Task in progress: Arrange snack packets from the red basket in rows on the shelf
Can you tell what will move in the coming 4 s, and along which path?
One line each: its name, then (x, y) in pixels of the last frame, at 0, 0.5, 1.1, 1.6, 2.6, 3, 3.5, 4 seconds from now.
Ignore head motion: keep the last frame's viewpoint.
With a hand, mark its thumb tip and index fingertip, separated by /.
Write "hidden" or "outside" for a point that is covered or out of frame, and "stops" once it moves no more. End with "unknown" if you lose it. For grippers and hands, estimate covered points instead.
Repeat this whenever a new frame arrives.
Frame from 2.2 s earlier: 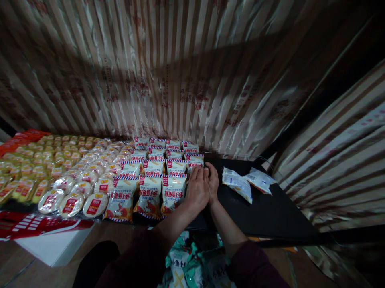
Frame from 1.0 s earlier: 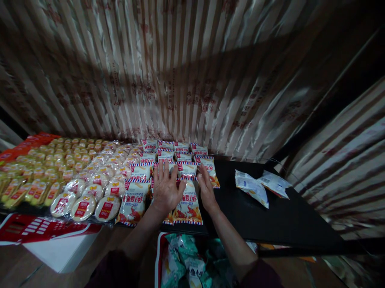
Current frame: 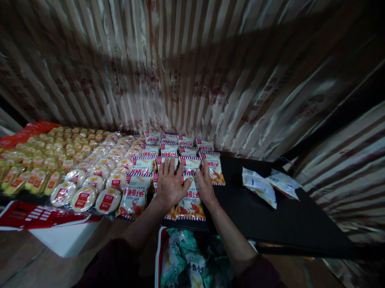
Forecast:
left hand: (189, 179)/(183, 164) (188, 179)/(181, 163) (162, 185)/(156, 168) (163, 186)/(157, 170) (163, 184)/(158, 169) (176, 185)/(171, 168) (182, 167)/(178, 155) (184, 152)/(179, 144)
right hand: (197, 170)/(204, 158) (196, 169)/(201, 159) (196, 170)/(202, 160) (194, 170)/(200, 159) (195, 171)/(201, 161) (198, 164)/(201, 156) (199, 150)/(199, 146) (193, 145)/(192, 143)

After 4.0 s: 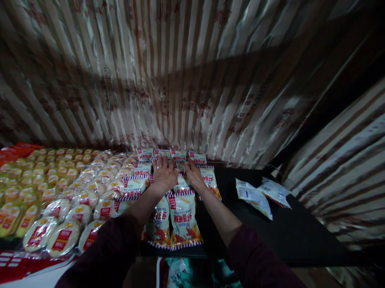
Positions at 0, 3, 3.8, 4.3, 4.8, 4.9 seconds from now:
left hand: (177, 169)/(172, 160) (173, 159)/(170, 155) (193, 209)/(184, 190) (193, 206)/(186, 188) stops
right hand: (186, 160)/(185, 157) (184, 156)/(180, 160) (204, 180)/(194, 175) (197, 176)/(190, 170) (194, 176)/(188, 170) (194, 176)/(188, 171)

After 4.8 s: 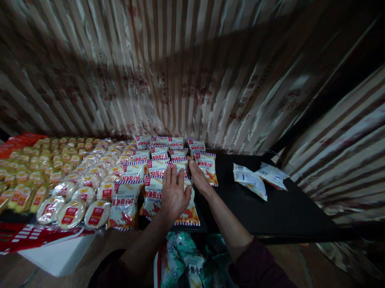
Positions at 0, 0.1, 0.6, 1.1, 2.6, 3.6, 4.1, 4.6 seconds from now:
left hand: (189, 186)/(184, 170) (189, 186)/(184, 171) (191, 187)/(188, 171) (192, 186)/(189, 171) (195, 186)/(191, 171) (199, 201)/(198, 184) (181, 212)/(183, 194) (163, 220)/(164, 200)
right hand: (191, 160)/(186, 156) (191, 160)/(186, 156) (192, 162)/(189, 159) (195, 162)/(192, 159) (198, 162)/(192, 159) (221, 170)/(213, 162) (207, 178)/(200, 170) (197, 200)/(197, 186)

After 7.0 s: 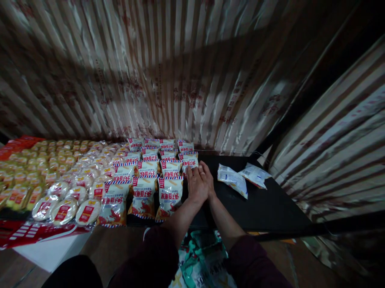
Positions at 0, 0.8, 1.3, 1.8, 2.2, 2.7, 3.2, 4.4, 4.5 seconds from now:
left hand: (201, 172)/(201, 165) (199, 171)/(199, 164) (203, 170)/(200, 170) (206, 183)/(208, 183) (203, 222)/(208, 223) (192, 273)/(191, 255) outside/(183, 259) outside/(194, 274) outside/(190, 262)
right hand: (201, 168)/(200, 162) (200, 165)/(199, 158) (204, 167)/(203, 162) (206, 181)/(200, 176) (203, 212)/(198, 203) (205, 247)/(199, 233) (216, 266)/(209, 251) (203, 268)/(211, 245) (211, 263)/(216, 243)

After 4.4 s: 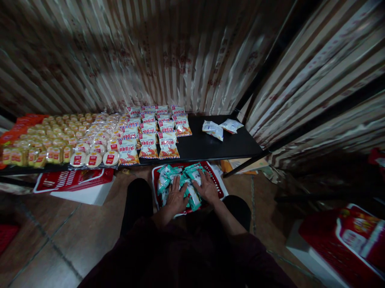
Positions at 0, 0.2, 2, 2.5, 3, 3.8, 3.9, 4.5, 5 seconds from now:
white and orange snack packet with striped edges: (213, 130) (213, 130) (212, 128) (206, 134) (199, 141) (198, 139) stops
left hand: (186, 198)/(188, 183) (179, 190)/(186, 179) (209, 135)/(208, 128) (199, 138)/(199, 133) (197, 142)/(189, 134) (198, 140)/(192, 132) (198, 141)/(191, 133) (197, 136)/(195, 133) (193, 134)/(193, 133)
right hand: (194, 180)/(199, 170) (198, 177)/(202, 169) (213, 138)/(217, 129) (208, 144)/(210, 136) (201, 148)/(206, 141) (197, 149)/(204, 137) (196, 150)/(203, 138) (205, 141)/(208, 135) (206, 139)/(205, 137)

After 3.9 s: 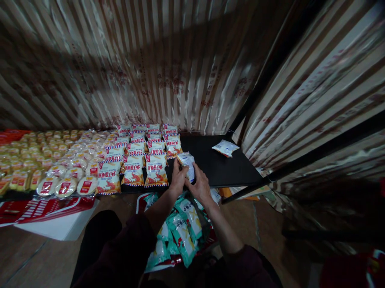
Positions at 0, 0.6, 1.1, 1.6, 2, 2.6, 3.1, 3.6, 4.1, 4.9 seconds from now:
white and orange snack packet with striped edges: (187, 166) (187, 163) (187, 162) (191, 161) (190, 159) (198, 157) (203, 155) (189, 161) (189, 159) (195, 165)
left hand: (188, 166)/(181, 156) (186, 162)/(185, 157) (183, 159)/(183, 157) (186, 158)/(186, 156) (187, 159)/(184, 155) (193, 162)/(195, 155) (193, 165)/(193, 158) (187, 151)/(185, 153) (186, 148)/(183, 153) (190, 171)/(187, 170)
right hand: (186, 177)/(194, 163) (196, 167)/(199, 159) (197, 165)/(196, 161) (201, 164)/(201, 160) (200, 165)/(198, 158) (193, 168)/(202, 155) (205, 162)/(207, 155) (197, 166)/(194, 162) (196, 163)/(194, 160) (205, 159)/(206, 158)

